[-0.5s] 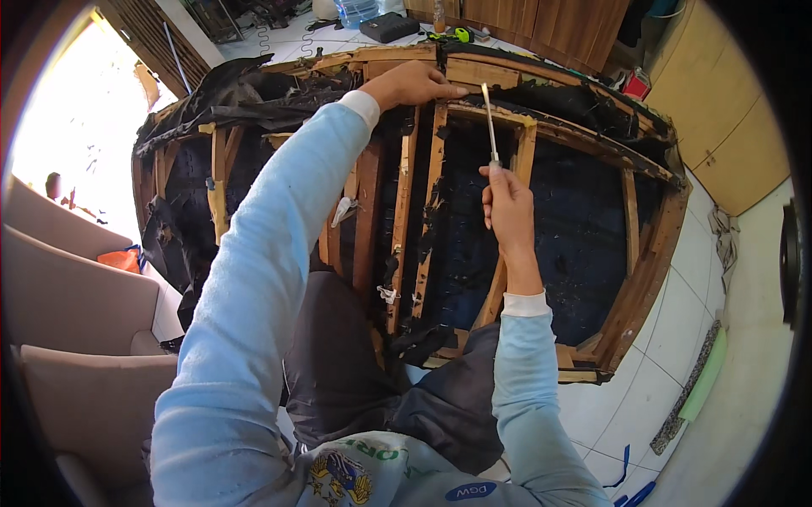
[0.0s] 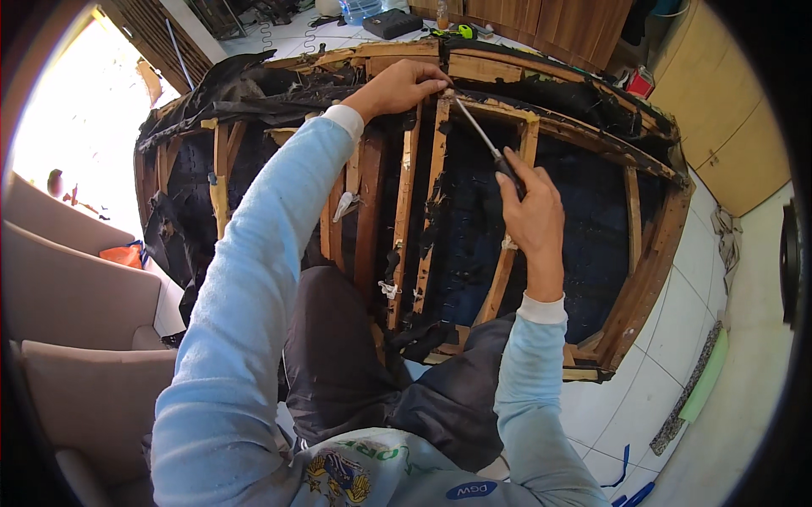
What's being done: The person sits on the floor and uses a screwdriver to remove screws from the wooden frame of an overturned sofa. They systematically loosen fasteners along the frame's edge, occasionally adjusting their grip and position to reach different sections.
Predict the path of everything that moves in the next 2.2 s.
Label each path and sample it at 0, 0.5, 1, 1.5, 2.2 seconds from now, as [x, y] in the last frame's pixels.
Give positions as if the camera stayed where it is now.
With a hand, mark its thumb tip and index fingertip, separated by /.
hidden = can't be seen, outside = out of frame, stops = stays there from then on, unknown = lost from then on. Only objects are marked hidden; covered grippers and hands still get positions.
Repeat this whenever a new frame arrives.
left hand: [444, 85]/[446, 82] [469, 117]/[446, 83] [475, 118]/[442, 83] [478, 114]/[450, 81] [470, 121]/[457, 91]
right hand: [503, 175]/[510, 151] [508, 167]/[512, 149] [480, 170]/[482, 167] [489, 168]/[504, 173] [490, 166]/[499, 175]

